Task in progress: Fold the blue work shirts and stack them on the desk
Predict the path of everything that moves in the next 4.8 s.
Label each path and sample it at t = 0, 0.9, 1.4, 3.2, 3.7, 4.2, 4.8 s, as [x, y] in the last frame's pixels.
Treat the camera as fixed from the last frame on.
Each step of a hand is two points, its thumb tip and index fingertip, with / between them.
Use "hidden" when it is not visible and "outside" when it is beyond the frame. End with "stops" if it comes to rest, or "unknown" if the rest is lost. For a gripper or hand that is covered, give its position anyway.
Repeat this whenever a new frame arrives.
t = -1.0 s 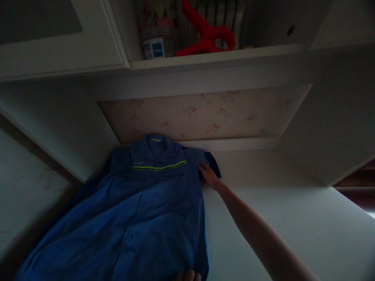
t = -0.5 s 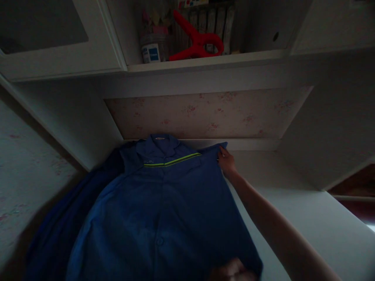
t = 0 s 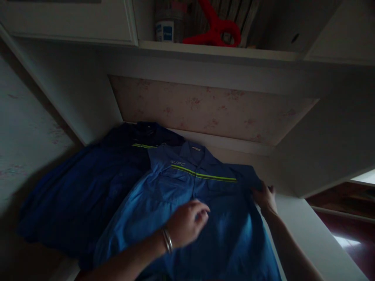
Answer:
light blue work shirt with white lettering: [196, 215] [189, 201] [189, 205] hidden hidden [210, 196] [228, 180]
left hand: [207, 217]/[211, 214] [135, 153]/[134, 159] [132, 154]/[133, 152] unknown

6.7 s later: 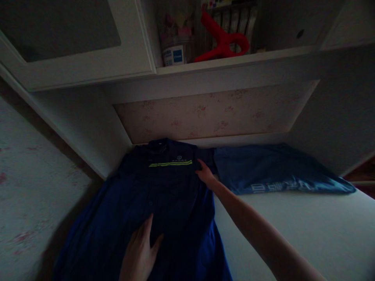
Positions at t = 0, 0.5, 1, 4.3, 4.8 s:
navy work shirt with thin stripes: [152, 207] [152, 212] [224, 226] [220, 245] [218, 230]
right hand: [195, 172]/[198, 161] [200, 156]/[203, 148] [257, 164]/[261, 157] unknown

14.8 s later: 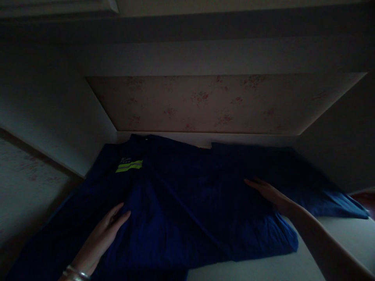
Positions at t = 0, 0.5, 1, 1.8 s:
royal blue work shirt with reflective stripe: [196, 211] [200, 214] [286, 174] [270, 183]
royal blue work shirt with stripe and chest logo: [94, 203] [94, 203] [94, 203] [106, 223]
left hand: [127, 212]/[124, 206] [146, 214]/[145, 210] [230, 179]/[222, 168] [139, 239]/[145, 242]
right hand: [245, 180]/[247, 181] [236, 183]/[237, 177] [319, 154]/[327, 142] [190, 196]/[189, 199]

